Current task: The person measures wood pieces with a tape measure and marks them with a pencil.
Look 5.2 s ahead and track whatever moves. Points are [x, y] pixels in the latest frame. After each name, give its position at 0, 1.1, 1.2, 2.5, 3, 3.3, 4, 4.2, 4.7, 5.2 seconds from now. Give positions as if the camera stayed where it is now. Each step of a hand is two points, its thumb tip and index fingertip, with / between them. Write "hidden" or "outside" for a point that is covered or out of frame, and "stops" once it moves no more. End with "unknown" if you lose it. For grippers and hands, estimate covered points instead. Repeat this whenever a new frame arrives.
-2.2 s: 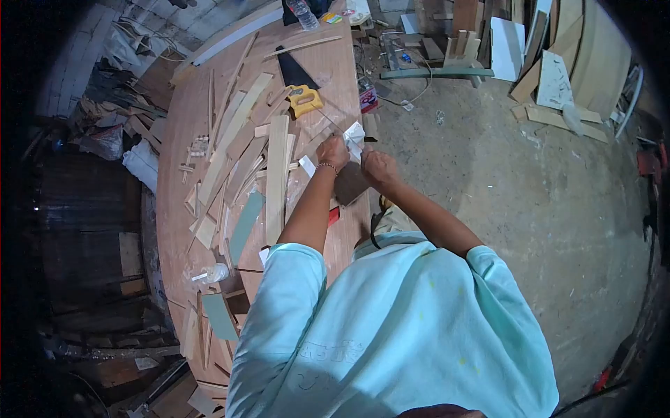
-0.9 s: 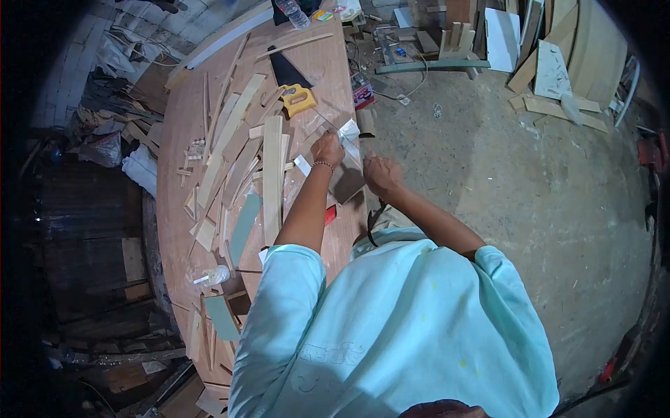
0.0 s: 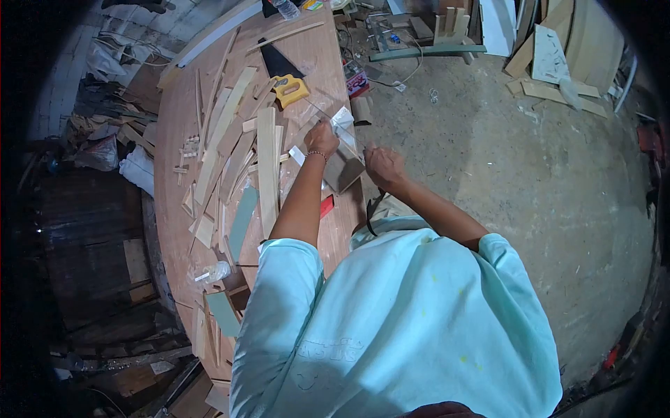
thin-bladed hand saw: [342, 137] [343, 137] [342, 134] [340, 132] [334, 123] [340, 131] [344, 136] [335, 123] [334, 121] [343, 134]
right hand: [372, 157]/[374, 154] [372, 155]/[378, 157] [369, 152]/[376, 154] [368, 153]/[372, 156] [356, 144]/[361, 147] [367, 155]/[370, 153] [371, 157]/[374, 156] [359, 149]/[361, 147] [357, 145]/[359, 143] [373, 157]/[375, 154]

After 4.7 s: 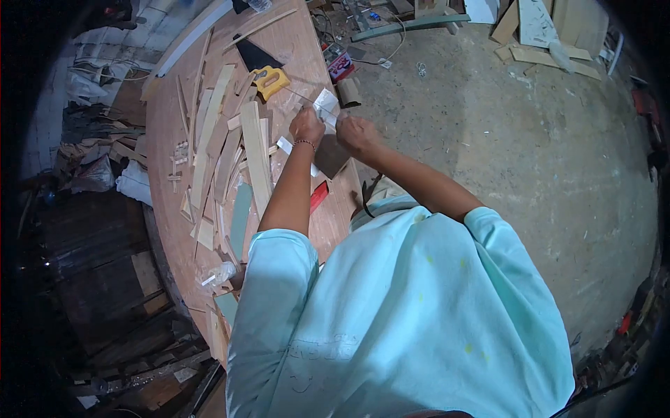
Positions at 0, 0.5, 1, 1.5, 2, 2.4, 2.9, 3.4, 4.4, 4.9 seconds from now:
thin-bladed hand saw: [316, 106] [326, 118] [329, 121] [331, 120] [331, 121] [306, 106] [305, 105] [296, 110] [299, 109] [307, 114]
left hand: [316, 119]/[310, 112] [318, 119]/[310, 111] [318, 123]/[310, 115] [318, 123]/[309, 114] [316, 123]/[309, 114] [312, 119]/[308, 113] [313, 127]/[308, 115] [306, 128]/[303, 122] [310, 125]/[306, 125] [315, 128]/[307, 126]
right hand: [343, 127]/[345, 125] [360, 138]/[363, 134] [356, 141]/[362, 145] [357, 139]/[361, 141] [358, 138]/[363, 145] [330, 120]/[337, 122] [330, 123]/[340, 122] [323, 126]/[334, 125] [322, 126]/[329, 124] [338, 134]/[343, 131]

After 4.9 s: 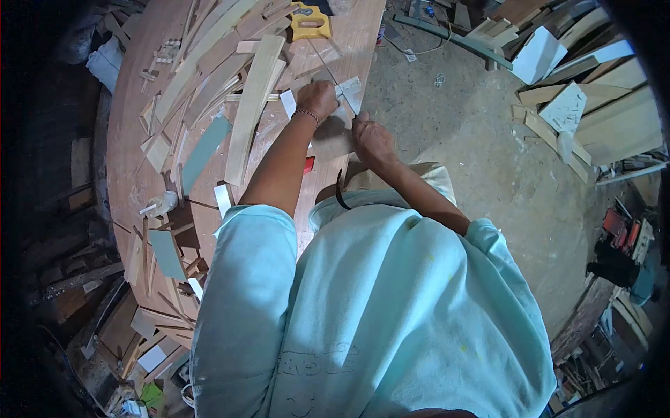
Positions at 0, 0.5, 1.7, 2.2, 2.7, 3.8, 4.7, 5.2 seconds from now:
thin-bladed hand saw: [338, 87] [338, 85] [329, 75] stops
right hand: [359, 125]/[363, 123] [356, 122]/[360, 125] [348, 110]/[351, 111] [346, 107]/[354, 109] [346, 104]/[350, 104] [346, 108]/[350, 110] [343, 105]/[350, 103] [347, 109]/[352, 109]

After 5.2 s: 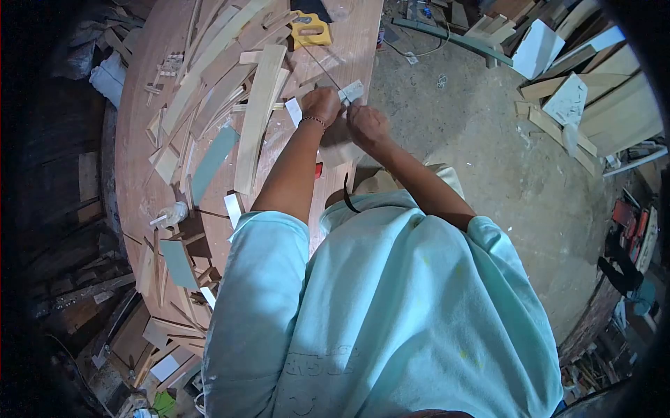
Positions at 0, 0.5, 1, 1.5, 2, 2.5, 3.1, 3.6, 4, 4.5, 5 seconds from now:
right hand: [352, 114]/[357, 113] [355, 117]/[360, 116] [357, 122]/[362, 121] [360, 123]/[365, 121] [360, 122]/[363, 123] [359, 122]/[363, 120] [350, 110]/[356, 109] [350, 109]/[355, 109] [355, 115]/[362, 117] [362, 123]/[368, 123] [353, 103]/[355, 109]

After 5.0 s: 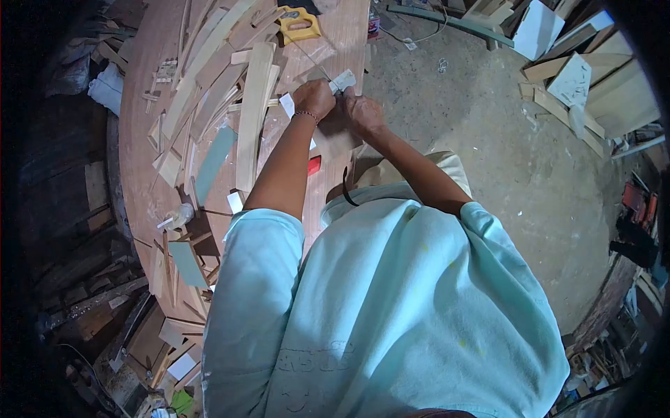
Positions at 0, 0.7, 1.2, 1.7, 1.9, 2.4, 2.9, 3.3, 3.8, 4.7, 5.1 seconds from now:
thin-bladed hand saw: [325, 74] [324, 74] [325, 75] [326, 77] [333, 85] [335, 87] [334, 84] [334, 85] [333, 84] [329, 80] [326, 78]
right hand: [345, 94]/[349, 100] [347, 100]/[351, 101] [348, 107]/[353, 105] [350, 110]/[355, 107] [360, 117]/[364, 115] [360, 119]/[364, 119] [361, 118]/[364, 119] [363, 124]/[365, 119] [361, 118]/[365, 116] [354, 106]/[361, 109] [348, 104]/[355, 104]

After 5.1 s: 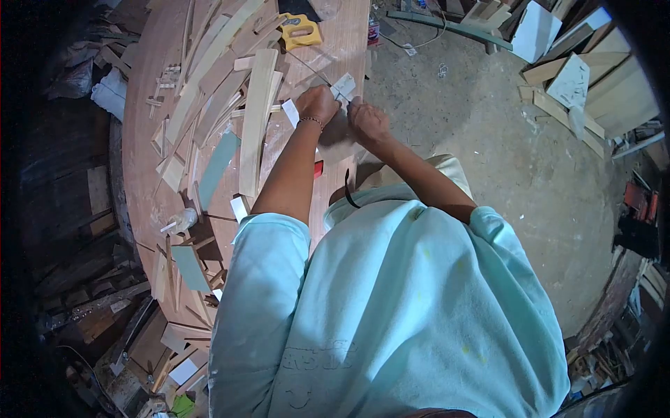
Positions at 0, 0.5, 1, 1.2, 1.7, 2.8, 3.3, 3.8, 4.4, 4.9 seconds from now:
thin-bladed hand saw: [328, 84] [328, 84] [327, 84] [329, 86] [331, 87] [324, 81] [338, 94] [331, 86] [330, 83] [328, 81]
right hand: [350, 109]/[356, 109] [353, 113]/[358, 112] [350, 110]/[357, 110] [354, 112]/[360, 112] [357, 115]/[361, 114] [345, 107]/[350, 104] [365, 121]/[370, 121] [355, 113]/[360, 110] [349, 108]/[355, 104] [349, 107]/[354, 104]

